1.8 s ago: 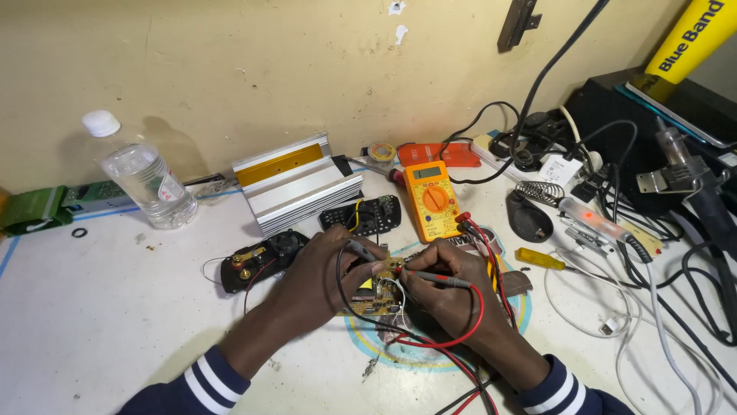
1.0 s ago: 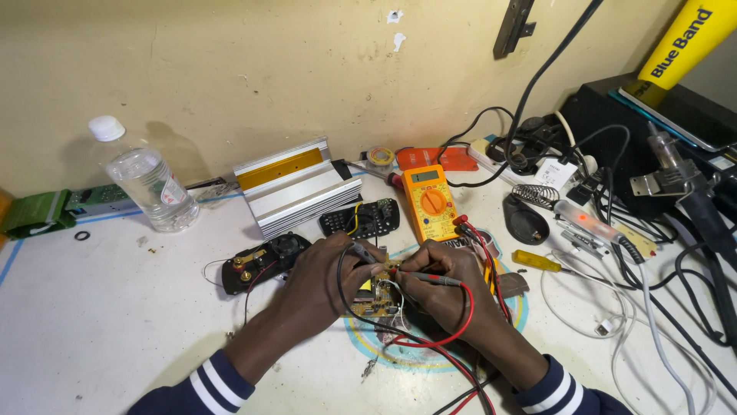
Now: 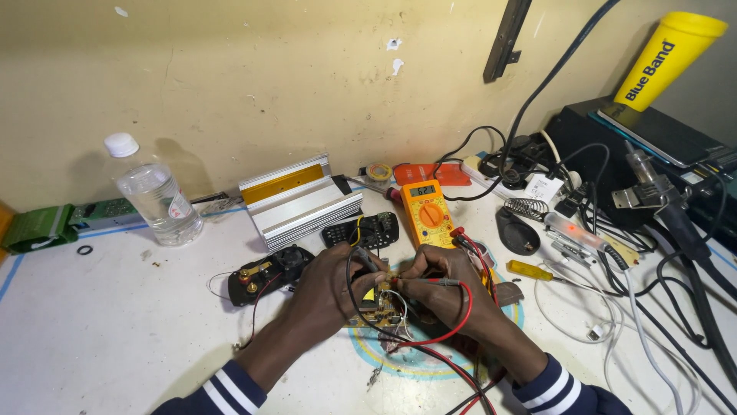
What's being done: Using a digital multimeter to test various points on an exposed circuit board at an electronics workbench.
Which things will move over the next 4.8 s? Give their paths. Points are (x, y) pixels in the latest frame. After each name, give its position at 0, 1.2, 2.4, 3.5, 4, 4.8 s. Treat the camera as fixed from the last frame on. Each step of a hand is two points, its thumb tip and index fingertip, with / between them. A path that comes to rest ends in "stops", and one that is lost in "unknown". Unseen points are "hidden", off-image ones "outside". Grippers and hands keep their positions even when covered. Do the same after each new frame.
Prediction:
grey multimeter probe with red lead: (431, 281) (432, 286) (427, 300) stops
right hand: (399, 282)/(413, 288) (400, 286)/(402, 279) (654, 154)/(701, 138) (650, 166)/(689, 135) (657, 167)/(684, 143) (655, 167)/(674, 142)

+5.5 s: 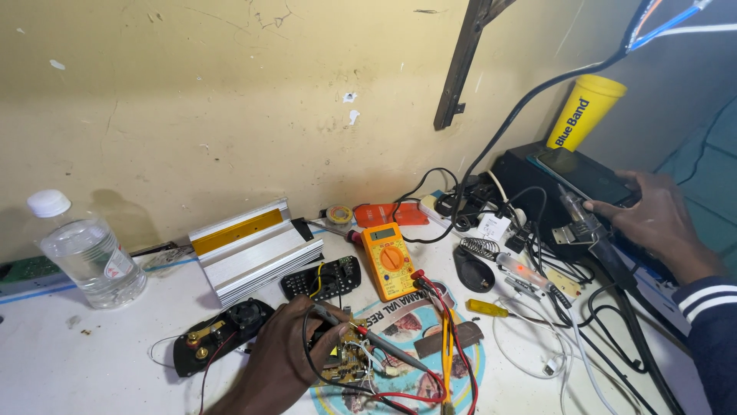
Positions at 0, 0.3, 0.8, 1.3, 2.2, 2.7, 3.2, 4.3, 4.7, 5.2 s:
grey multimeter probe with red lead: (393, 349) (393, 349) (393, 349) (393, 349) (393, 349) (387, 337) (416, 312) (407, 327) stops
dark smartphone with teal edge: (583, 176) (588, 175) (585, 175) (584, 177) (567, 181) stops
right hand: (587, 204)/(621, 175) (589, 205)/(627, 176) (593, 208)/(622, 191) (595, 204)/(607, 197) (553, 257)/(559, 250) (402, 341)/(400, 342) (410, 319)/(405, 287) (381, 329)/(381, 336) stops

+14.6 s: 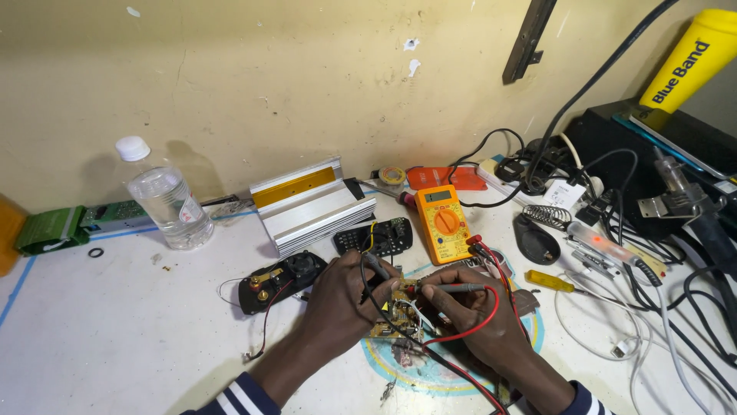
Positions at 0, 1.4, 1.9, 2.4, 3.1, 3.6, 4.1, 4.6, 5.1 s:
grey multimeter probe with red lead: (454, 287) (452, 284) (450, 287) (446, 273) stops

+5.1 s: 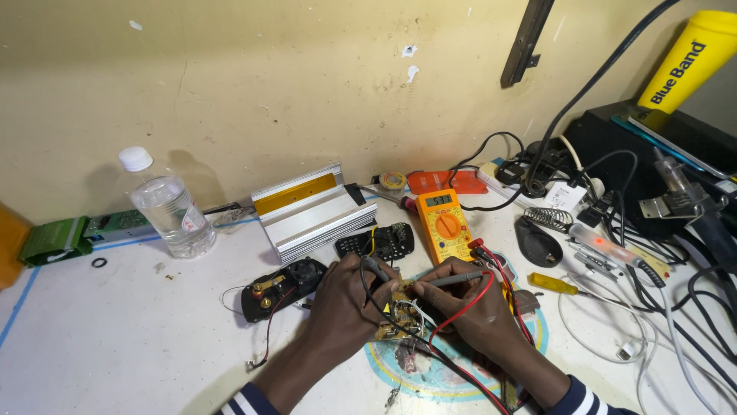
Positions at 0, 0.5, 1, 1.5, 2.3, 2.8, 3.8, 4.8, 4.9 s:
grey multimeter probe with red lead: (450, 279) (449, 279) (449, 275) (460, 277) (452, 278) (462, 282) (467, 281) (474, 291) (473, 292)
grey multimeter probe with black lead: (378, 271) (377, 271) (377, 267) (377, 275) (388, 275) (379, 280) (379, 283) (386, 306) (385, 310)
exposed circuit board: (398, 312) (398, 312) (399, 309) (402, 311) (405, 318) (404, 314) (405, 305) (412, 274) (412, 275)
left hand: (394, 279)/(397, 286) (394, 278)/(397, 286) (392, 278)/(395, 282) (396, 283)/(398, 280) (399, 285)/(399, 286) (395, 284)/(402, 278) (398, 279)/(396, 269) (419, 294)/(418, 282) (420, 294)/(419, 282)
right hand: (415, 284)/(420, 291) (414, 284)/(421, 291) (413, 284)/(417, 287) (427, 276)/(428, 284) (422, 276)/(404, 273) (426, 283)/(414, 274) (428, 299)/(432, 259) (436, 275)/(443, 258) (436, 275)/(443, 258)

